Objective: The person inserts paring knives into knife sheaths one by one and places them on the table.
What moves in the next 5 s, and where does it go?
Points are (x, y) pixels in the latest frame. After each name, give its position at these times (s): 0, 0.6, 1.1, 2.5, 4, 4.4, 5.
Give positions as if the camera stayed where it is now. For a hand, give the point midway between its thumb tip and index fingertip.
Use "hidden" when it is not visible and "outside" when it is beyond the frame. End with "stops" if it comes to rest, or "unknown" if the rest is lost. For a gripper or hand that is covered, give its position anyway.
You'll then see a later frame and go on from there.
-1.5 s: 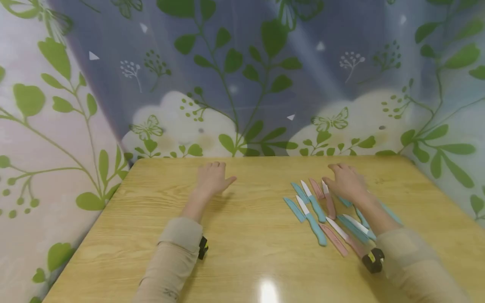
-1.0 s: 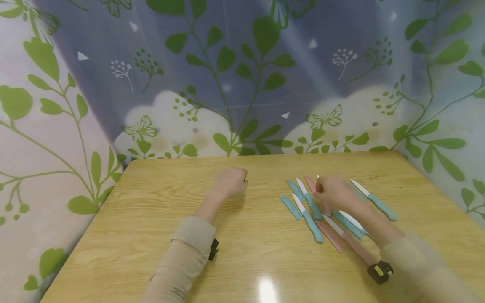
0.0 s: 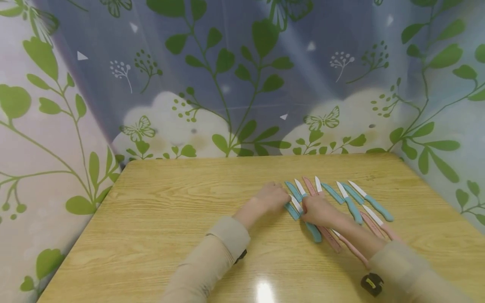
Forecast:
blue paring knife: (306, 219) (306, 219) (306, 221) (281, 209) (272, 194) (267, 190) (267, 186)
blue knife sheath: (291, 210) (286, 212) (278, 204) (245, 173) (243, 165) (243, 161) (249, 162)
left hand: (282, 201) (273, 204) (268, 201) (245, 166) (246, 156) (244, 152) (250, 154)
right hand: (301, 212) (298, 211) (301, 215) (277, 205) (267, 190) (263, 186) (263, 182)

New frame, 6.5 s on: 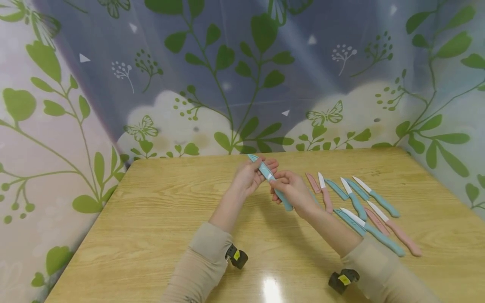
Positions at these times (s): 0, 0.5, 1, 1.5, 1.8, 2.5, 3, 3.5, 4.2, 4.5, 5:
blue paring knife: (275, 184) (284, 186) (290, 201) (293, 206) stops
blue knife sheath: (261, 166) (268, 169) (280, 183) (285, 194) (287, 200) hidden hidden hidden hidden hidden (282, 197)
blue paring knife: (308, 192) (308, 192) (308, 192) (308, 192) (308, 192) (308, 192) (315, 195) (316, 195) (324, 196) (326, 195) (330, 195)
blue knife sheath: (296, 185) (296, 185) (296, 185) (296, 185) (296, 185) (296, 185) (303, 192) (303, 193) (302, 197) (304, 194) (301, 185)
left hand: (262, 156) (270, 164) (275, 173) (281, 186) (280, 194) (289, 188) (294, 190) (294, 191) (297, 190) (294, 188) (290, 186)
right hand: (270, 179) (278, 183) (287, 198) (292, 204) (293, 207) (306, 189) (309, 185) (310, 185) (318, 197) (319, 198) (323, 196)

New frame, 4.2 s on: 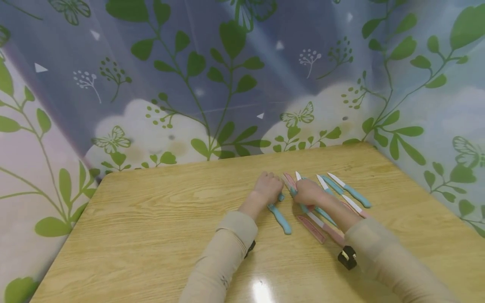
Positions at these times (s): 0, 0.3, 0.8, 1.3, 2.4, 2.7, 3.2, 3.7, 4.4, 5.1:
blue paring knife: (296, 194) (298, 193) (301, 192) (296, 190) (284, 202) (281, 200) (275, 198) (269, 199) (265, 198) (266, 196)
blue knife sheath: (280, 196) (281, 193) (278, 185) (263, 178) (248, 178) (247, 175) (239, 165) (239, 163) (237, 165) (244, 168)
left hand: (276, 190) (274, 189) (270, 187) (259, 175) (246, 171) (245, 166) (244, 158) (244, 151) (233, 150) (238, 153)
right hand: (296, 196) (297, 196) (301, 194) (294, 192) (285, 202) (283, 202) (276, 200) (270, 200) (264, 196) (264, 195)

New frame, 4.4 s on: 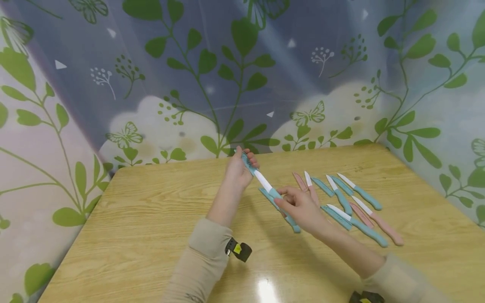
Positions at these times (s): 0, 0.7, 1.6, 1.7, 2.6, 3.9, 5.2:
blue paring knife: (276, 195) (277, 193) (278, 192) (278, 192) (292, 192) hidden (397, 203)
blue knife sheath: (248, 162) (254, 165) (262, 172) (263, 172) (276, 175) hidden (383, 188)
left hand: (243, 148) (248, 151) (256, 156) (257, 157) (271, 160) (317, 221) (316, 228)
right hand: (272, 195) (273, 193) (273, 191) (274, 191) (287, 193) unknown

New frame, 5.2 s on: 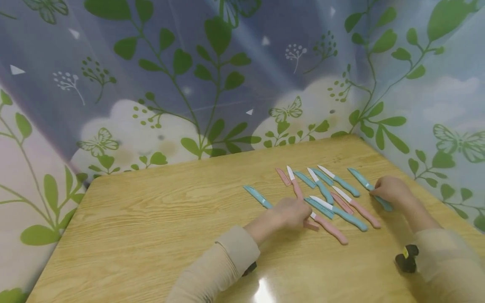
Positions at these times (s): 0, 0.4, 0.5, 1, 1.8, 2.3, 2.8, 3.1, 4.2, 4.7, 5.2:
pink paring knife: (321, 221) (321, 221) (321, 221) (321, 221) (320, 222) (315, 219) (299, 201) (296, 201) (291, 201) stops
pink knife sheath: (308, 225) (310, 215) (309, 206) (296, 190) (275, 173) (272, 172) (265, 171) (262, 170) (262, 171) (264, 171) (267, 172)
left hand: (300, 221) (301, 212) (302, 207) (295, 192) (279, 173) (272, 167) (267, 166) (265, 165) (265, 165) (267, 165) (270, 166)
right hand: (368, 192) (362, 190) (355, 189) (328, 201) (317, 223) (310, 217) (297, 204) (294, 203) (289, 204) stops

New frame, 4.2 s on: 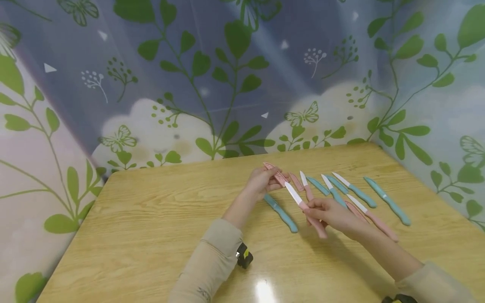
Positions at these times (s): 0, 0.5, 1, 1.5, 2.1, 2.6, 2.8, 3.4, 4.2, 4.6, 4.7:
pink paring knife: (305, 207) (304, 205) (306, 206) (305, 206) (305, 207) (305, 206) (304, 205) (303, 204) (305, 200) (313, 197) (318, 195)
pink knife sheath: (276, 174) (278, 175) (280, 176) (282, 177) (284, 179) (286, 180) (286, 180) (287, 181) (288, 180) (294, 179) (296, 180)
left hand: (279, 169) (280, 168) (284, 170) (286, 172) (290, 175) (292, 176) (292, 176) (293, 178) (294, 177) (298, 176) (300, 176)
right hand: (302, 210) (301, 208) (300, 208) (300, 207) (300, 206) (299, 205) (299, 204) (298, 203) (298, 201) (313, 205) (319, 203)

